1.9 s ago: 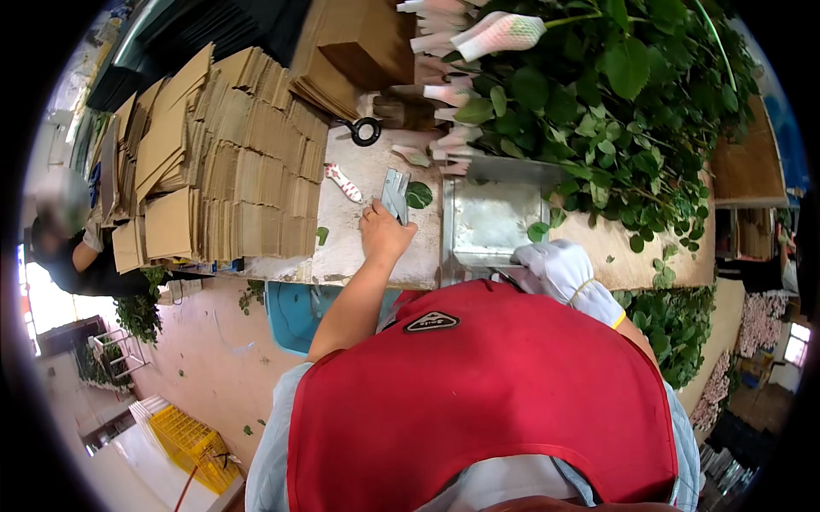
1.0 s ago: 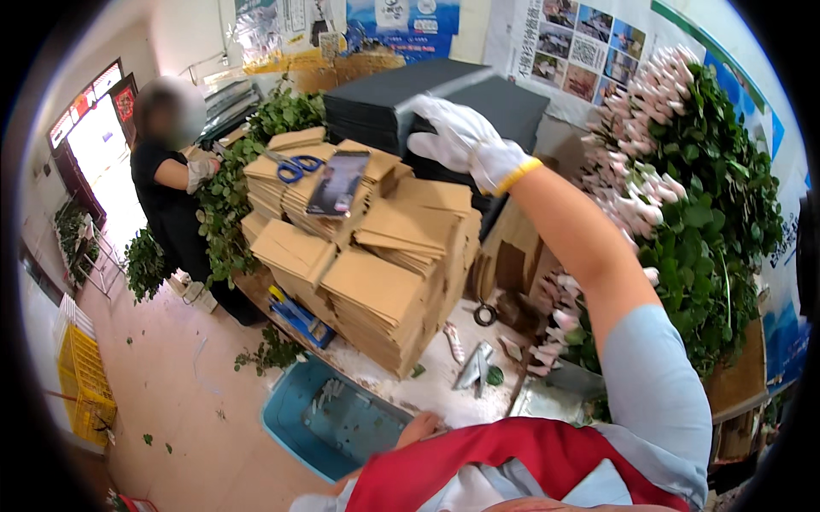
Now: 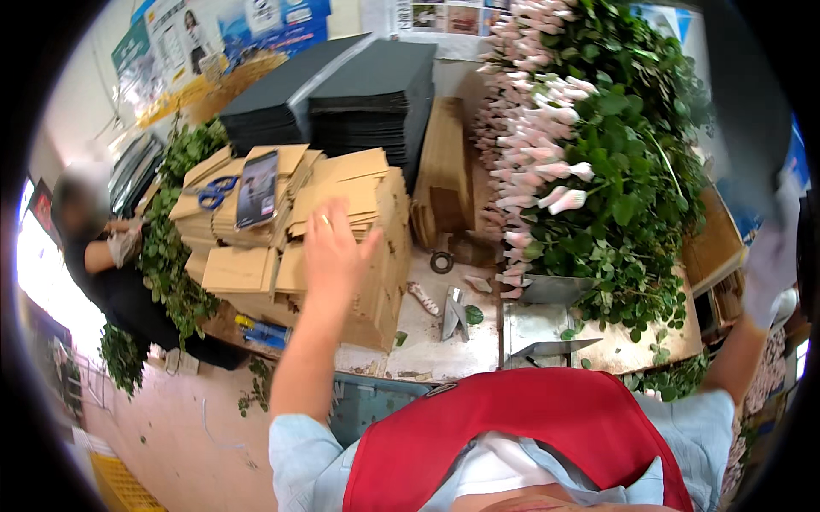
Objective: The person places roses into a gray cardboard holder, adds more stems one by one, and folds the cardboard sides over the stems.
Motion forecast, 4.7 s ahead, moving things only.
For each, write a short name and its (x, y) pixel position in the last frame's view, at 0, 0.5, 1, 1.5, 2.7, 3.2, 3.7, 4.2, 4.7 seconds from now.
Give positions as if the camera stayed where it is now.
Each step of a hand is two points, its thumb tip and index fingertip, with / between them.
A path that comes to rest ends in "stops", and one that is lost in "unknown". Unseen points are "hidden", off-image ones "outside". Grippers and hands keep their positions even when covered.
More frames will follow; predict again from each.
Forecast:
gray corrugated cardboard sheet: (750, 115) (586, 259) (604, 261) (553, 278) stops
small brown cardboard piece: hidden (330, 174) (402, 133) (544, 309) (553, 327) stops
stack of brown cardboard pieces: (297, 271) (297, 271) (297, 271) (297, 271) (297, 271) (309, 263) (313, 294) (441, 260) (449, 252)
left hand: (371, 236)/(349, 212) (332, 208)/(306, 195) (411, 205)/(418, 169) (532, 312)/(526, 305) (329, 303)/(288, 305) (291, 266)/(300, 295) (303, 295)/(304, 292) (437, 279)/(425, 304) (438, 285)/(440, 288)
right hand: (761, 228)/(760, 210) (615, 363)/(617, 361) (631, 362)/(626, 359) (564, 321)/(559, 298) (560, 338)/(548, 329) (558, 335)/(551, 328) (557, 335)/(549, 323) (559, 337)/(548, 325) (566, 331)/(560, 326)

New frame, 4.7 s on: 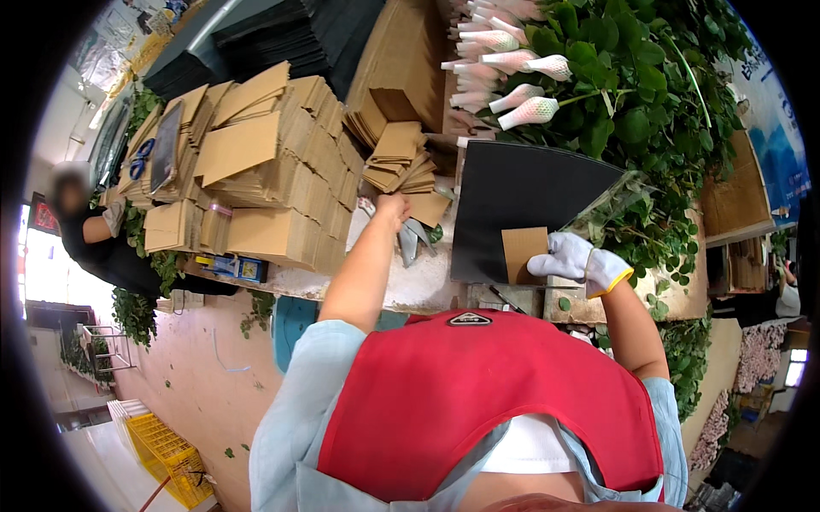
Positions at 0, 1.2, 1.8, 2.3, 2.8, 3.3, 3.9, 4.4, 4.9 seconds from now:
gray corrugated cardboard sheet: (525, 207) (522, 264) (520, 279) (521, 271) (526, 255) (526, 260) (532, 264) (525, 263) (525, 263)
small brown cardboard piece: (525, 253) (525, 226) (523, 232) (505, 251) (496, 251) (492, 269) (504, 267) stops
pink rose with leafy stem: hidden hidden hidden hidden hidden hidden hidden (585, 214) (598, 164)
left hand: (402, 195)/(406, 198) (472, 284)/(482, 265) (455, 286)/(470, 259) (472, 284)/(492, 257) (466, 285)/(488, 260) (474, 292)/(481, 281) (462, 301)/(474, 283) (468, 302)/(472, 288) (464, 290)/(469, 283)
right hand: (536, 267)/(533, 257) (528, 256)/(534, 250) (521, 257)/(525, 257) (495, 251)/(499, 246) (525, 307)/(523, 300) (525, 252)/(524, 238) (592, 236)/(588, 218) (619, 219)/(621, 219) (665, 191)/(660, 176)

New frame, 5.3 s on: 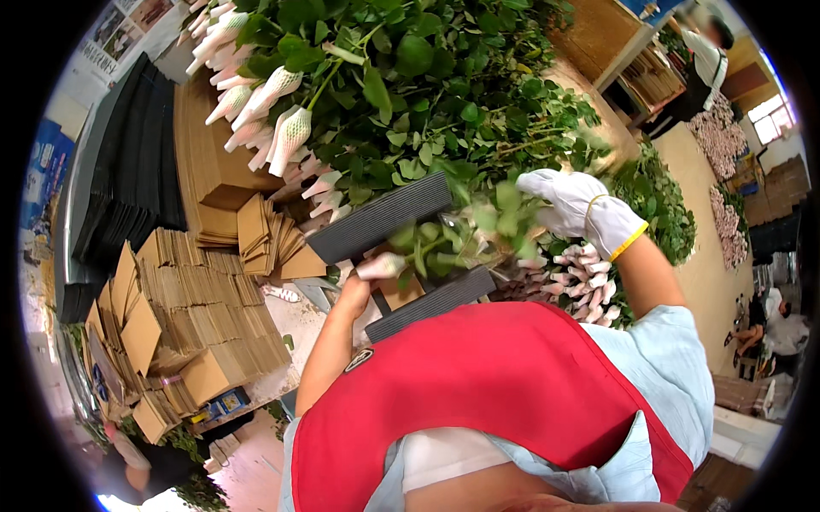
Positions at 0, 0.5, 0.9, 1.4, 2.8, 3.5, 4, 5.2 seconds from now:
pink rose with leafy stem: (468, 237) (485, 255) (459, 277) (457, 276) (457, 276) (455, 265) hidden hidden
pink rose with leafy stem: hidden (418, 115) (459, 256) (466, 253) (466, 253) (466, 253) hidden hidden
pink rose with leafy stem: hidden hidden hidden hidden (407, 148) (454, 106) hidden hidden
left hand: (375, 263)/(389, 261) (407, 306)/(410, 284) (397, 307)/(398, 292) (391, 315)/(395, 298) (403, 313)/(404, 295) (401, 302)/(403, 285) (394, 305)/(391, 290) (388, 309)/(381, 282)
right hand: (537, 170)/(530, 169) (506, 91)/(495, 87) (501, 234)/(493, 233) (457, 153)/(440, 140) (470, 125)/(451, 118) (513, 103)/(505, 89) (461, 147)/(453, 138) (612, 143)/(602, 135)

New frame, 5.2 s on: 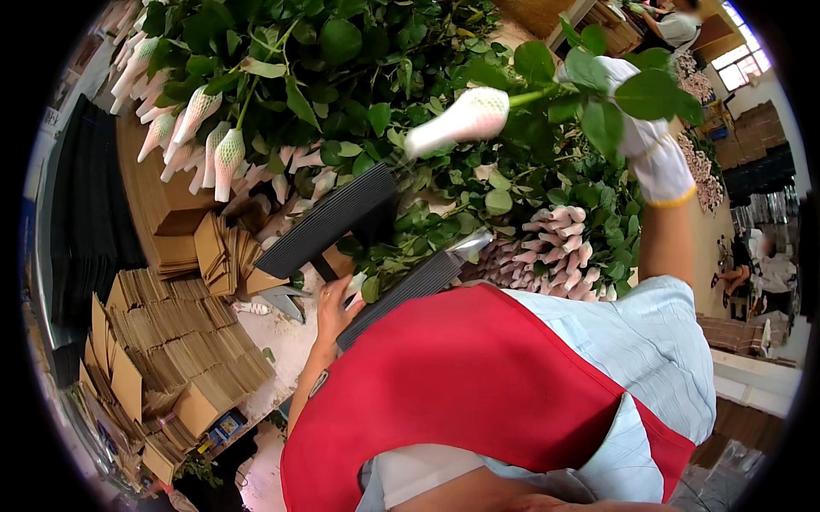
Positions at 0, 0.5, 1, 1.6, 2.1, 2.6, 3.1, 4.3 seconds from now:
pink rose with leafy stem: (564, 92) (405, 245) (418, 235) hidden hidden hidden hidden hidden
pink rose with leafy stem: hidden hidden (462, 77) (417, 232) (417, 232) (417, 232) hidden hidden
pink rose with leafy stem: hidden hidden hidden hidden (402, 92) (399, 75) hidden hidden
left hand: (360, 304)/(348, 278) (360, 304)/(352, 284) (359, 290)/(356, 259) (356, 298)/(345, 270) (355, 290)/(344, 260) (356, 288)/(341, 261) (353, 292)/(343, 264) (364, 286)/(359, 253)
right hand: (570, 100)/(557, 93) (435, 211)/(419, 206) (501, 92)/(487, 82) (439, 140)/(446, 143) (447, 48)/(434, 47) (456, 51)/(436, 39) (417, 132)/(415, 132) (383, 264)/(376, 251)

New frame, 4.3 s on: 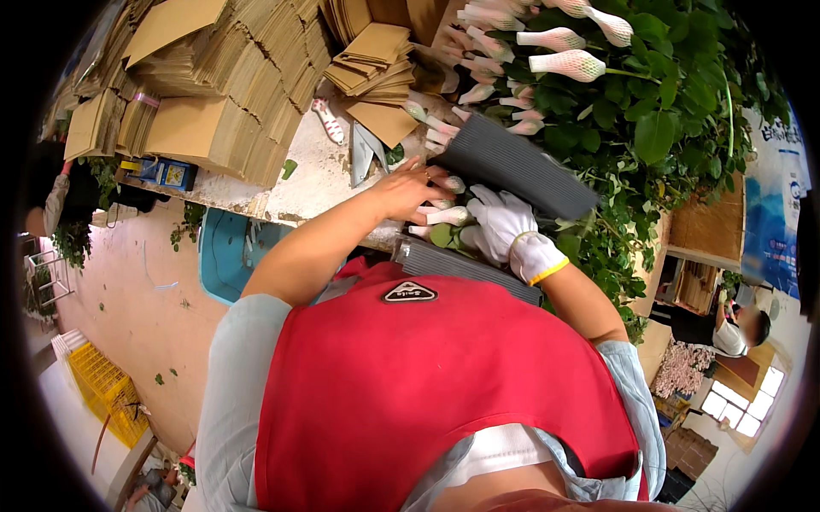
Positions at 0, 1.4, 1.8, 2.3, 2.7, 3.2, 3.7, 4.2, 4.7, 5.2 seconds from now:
pink rose with leafy stem: (480, 224) (622, 292) (501, 239) (618, 284) (512, 221) (613, 281) (688, 295) (488, 233) (472, 237) (472, 228)
bunch of white mesh bud sleeves: hidden hidden hidden hidden hidden hidden hidden hidden (443, 201) (387, 168)
left hand: (421, 222)/(449, 200) (435, 212)/(453, 195) (434, 220)/(444, 205) (428, 216)/(436, 205) (420, 213)/(430, 198) (432, 215)/(447, 188) (442, 218)/(456, 188) (445, 211)/(457, 188) (435, 192)/(425, 190) (369, 151)/(365, 155)
right hand: (475, 234)/(482, 220) (587, 298)/(582, 269) (501, 236)/(486, 224) (609, 284)/(586, 263) (504, 216)/(496, 201) (588, 271)/(592, 249) (663, 279)/(657, 263) (476, 243)/(467, 208) (464, 249)/(461, 206) (464, 231)/(454, 197)

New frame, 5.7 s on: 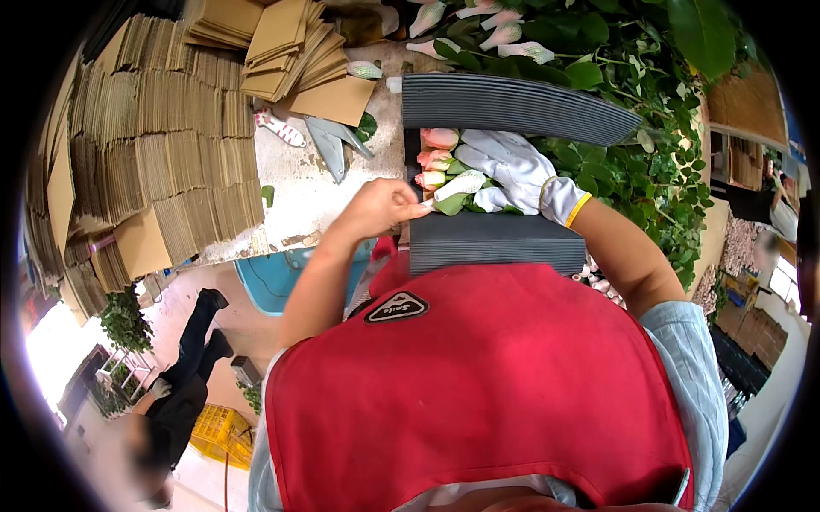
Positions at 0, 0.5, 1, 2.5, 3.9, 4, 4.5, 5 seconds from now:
pink rose with leafy stem: (484, 183) (484, 182) (484, 183) (477, 154) (456, 140) (459, 139) (476, 130) (476, 130)
bunch of white mesh bud sleeves: (335, 170) (313, 185) (290, 201) stops
left hand: (422, 212)/(409, 209) (398, 205)/(395, 205) (425, 208)/(417, 187) (430, 196)/(436, 164) (438, 180)/(444, 148) (440, 178)/(447, 146) (447, 176)/(453, 143) (430, 187)/(432, 162)
right hand: (476, 184)/(446, 145) (476, 201)/(445, 145) (477, 195)/(459, 154) (480, 170)/(478, 156) (462, 143)/(469, 142) (472, 145)/(477, 143) (473, 169)/(475, 166) (485, 194)/(480, 183)

